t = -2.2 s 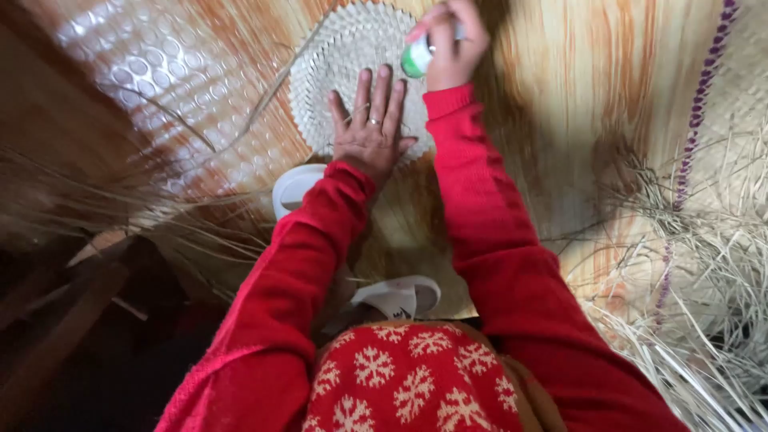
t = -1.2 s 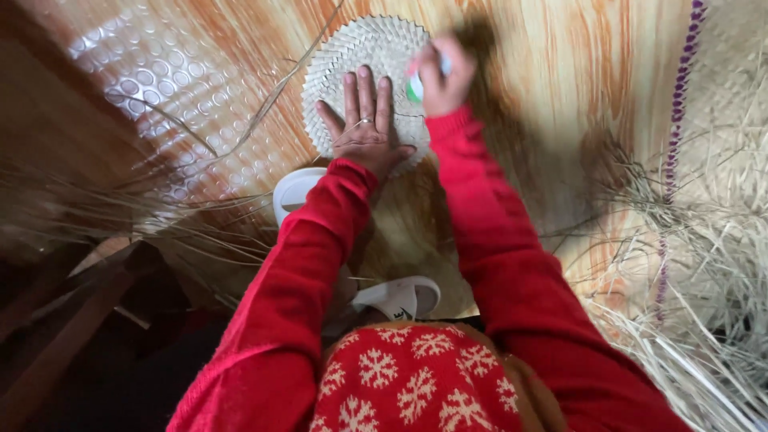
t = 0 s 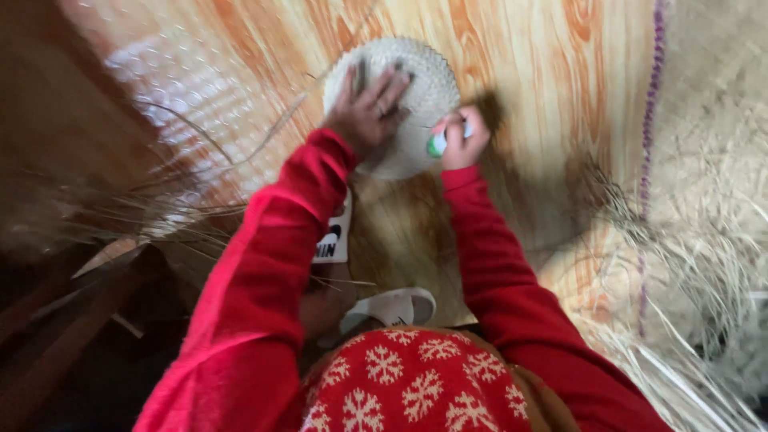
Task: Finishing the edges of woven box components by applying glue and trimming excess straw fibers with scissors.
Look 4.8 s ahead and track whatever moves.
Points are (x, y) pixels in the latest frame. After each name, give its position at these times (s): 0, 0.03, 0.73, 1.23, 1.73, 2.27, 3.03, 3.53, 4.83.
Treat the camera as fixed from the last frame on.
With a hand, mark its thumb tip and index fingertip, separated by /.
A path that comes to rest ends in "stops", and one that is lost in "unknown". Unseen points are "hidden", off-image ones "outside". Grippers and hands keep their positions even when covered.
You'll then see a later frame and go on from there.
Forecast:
small white and green glue bottle: (446, 139) (444, 144) (451, 115) (441, 86) (449, 151) (450, 119) (444, 148) (438, 80) (444, 143)
left hand: (396, 129)/(404, 110) (400, 123)/(403, 113) (415, 162)/(408, 94) (418, 160)/(409, 97) (416, 177)/(400, 107) (414, 173)/(404, 104) (379, 158)/(417, 113) (415, 174)/(419, 117) (413, 168)/(386, 102)
right hand: (452, 113)/(443, 124) (452, 123)/(444, 132) (464, 91)/(454, 103) (448, 57)/(443, 72) (460, 130)/(455, 140) (453, 92)/(444, 105) (449, 128)/(441, 136) (446, 53)/(435, 69) (441, 129)/(435, 132)

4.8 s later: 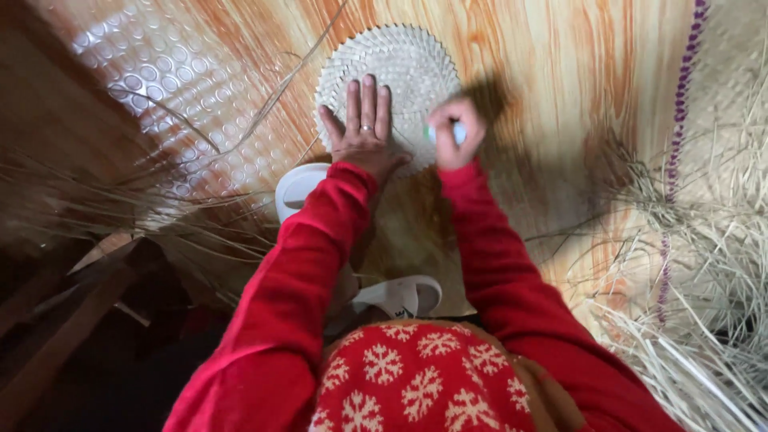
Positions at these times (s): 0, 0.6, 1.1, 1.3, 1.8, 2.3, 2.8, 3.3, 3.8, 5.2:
small white and green glue bottle: (445, 133) (422, 57) (429, 44) (420, 60) (454, 76) (451, 103) (468, 101) (422, 144) (741, 74) (450, 128)
round woven straw box piece: (389, 100) (385, 97) (388, 101) (388, 96) (389, 96) (391, 100) (386, 99) (353, 115) (763, 35) hidden
left hand: (415, 159)/(383, 87) (412, 162)/(384, 87) (406, 163)/(387, 90) (414, 155)/(388, 85) (413, 159)/(390, 88) (411, 169)/(390, 92) (406, 163)/(380, 85) (309, 112)/(292, 83) (172, 88)/(197, 88) (419, 126)/(385, 58)
right hand: (442, 118)/(436, 122) (412, 34)/(414, 48) (415, 37)/(417, 40) (407, 50)/(404, 43) (463, 46)/(455, 61) (450, 79)/(438, 98) (451, 73)/(458, 61) (392, 122)/(406, 101) (744, 82)/(749, 65) (444, 110)/(437, 117)

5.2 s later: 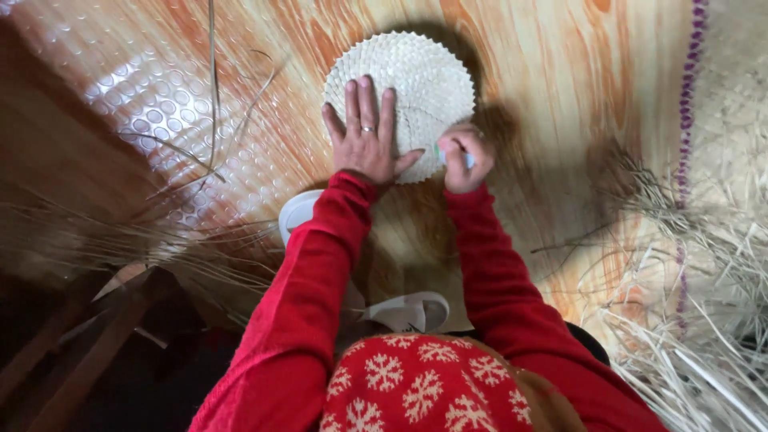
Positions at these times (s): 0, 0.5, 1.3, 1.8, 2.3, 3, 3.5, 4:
small white and green glue bottle: (456, 157) (440, 127) (420, 55) (426, 41) (433, 27) (408, 62) (440, 53) (444, 32)
right hand: (450, 139)/(443, 146) (426, 107)/(418, 115) (403, 40)/(398, 49) (402, 31)/(410, 51) (410, 25)/(406, 33) (405, 50)/(412, 56) (465, 0)/(444, 30) (430, 29)/(427, 39)

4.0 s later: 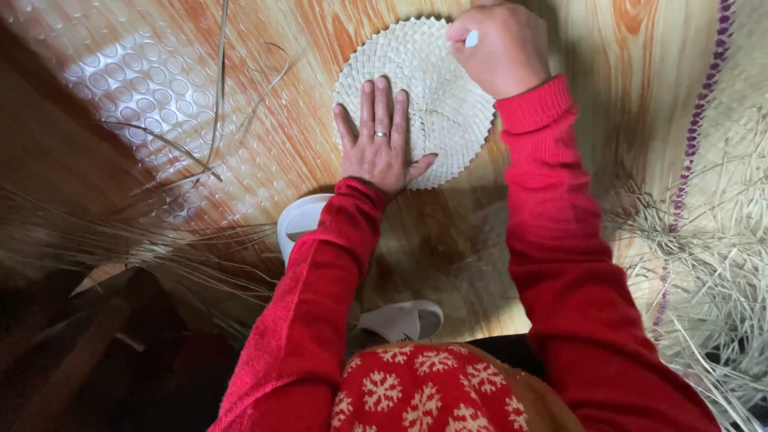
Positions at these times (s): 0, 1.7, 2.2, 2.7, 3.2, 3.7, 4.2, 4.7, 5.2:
small white and green glue bottle: (472, 40) hidden hidden (527, 25) (465, 59) (487, 99) (489, 48) (472, 165) (446, 115)
left hand: (440, 154)/(400, 92) (439, 154)/(399, 92) (441, 153)/(402, 90) (441, 153)/(401, 89) (443, 149)/(403, 88) (440, 153)/(402, 89) (435, 156)/(398, 94) (354, 110)/(382, 65) (431, 166)/(392, 98)

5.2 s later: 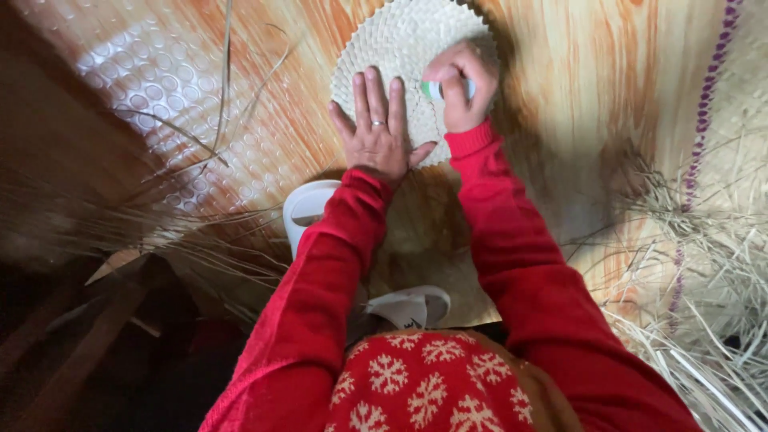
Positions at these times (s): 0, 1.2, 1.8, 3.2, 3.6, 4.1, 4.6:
small white and green glue bottle: (446, 89) (433, 71) (438, 68) (415, 95) (436, 61) (404, 76) (409, 62)
round woven straw box piece: (415, 82) (413, 79) (417, 84) (407, 92) (402, 88) (390, 102) (387, 99)
left hand: (435, 147)/(394, 79) (434, 142)/(392, 77) (434, 147)/(390, 80) (423, 156)/(386, 82) (388, 156)/(394, 68) (409, 154)/(372, 74) (393, 155)/(381, 63)
right hand: (446, 65)/(432, 79) (429, 48)/(416, 61) (425, 48)/(410, 60) (392, 80)/(395, 95) (414, 43)/(416, 59) (391, 57)/(384, 71) (385, 47)/(390, 64)

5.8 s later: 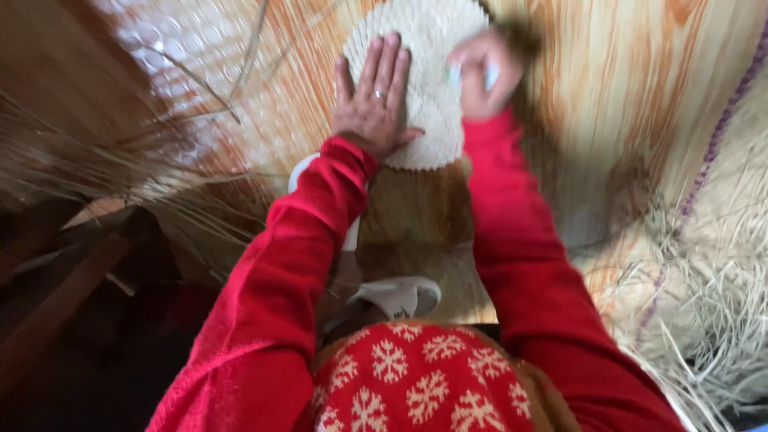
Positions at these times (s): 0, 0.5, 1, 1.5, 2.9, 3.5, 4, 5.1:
small white and green glue bottle: (473, 73) (469, 60) (475, 83) (451, 20) (518, 134) (484, 123) (478, 100) (480, 99)
round woven straw box piece: (420, 82) (417, 74) (419, 69) (423, 67) (458, 105) (452, 102) (455, 94) (449, 92)
left hand: (425, 134)/(403, 50) (417, 74)/(412, 78) (426, 119)/(388, 63) (443, 151)/(398, 63) (474, 153)/(453, 71) (466, 149)/(449, 72) (466, 149)/(447, 69) (460, 140)/(449, 69)
right hand: (471, 52)/(458, 64) (475, 37)/(457, 46) (481, 64)/(469, 66) (448, 1)/(433, 15) (531, 120)/(517, 122) (491, 97)/(474, 104) (482, 86)/(464, 93) (484, 77)/(469, 83)

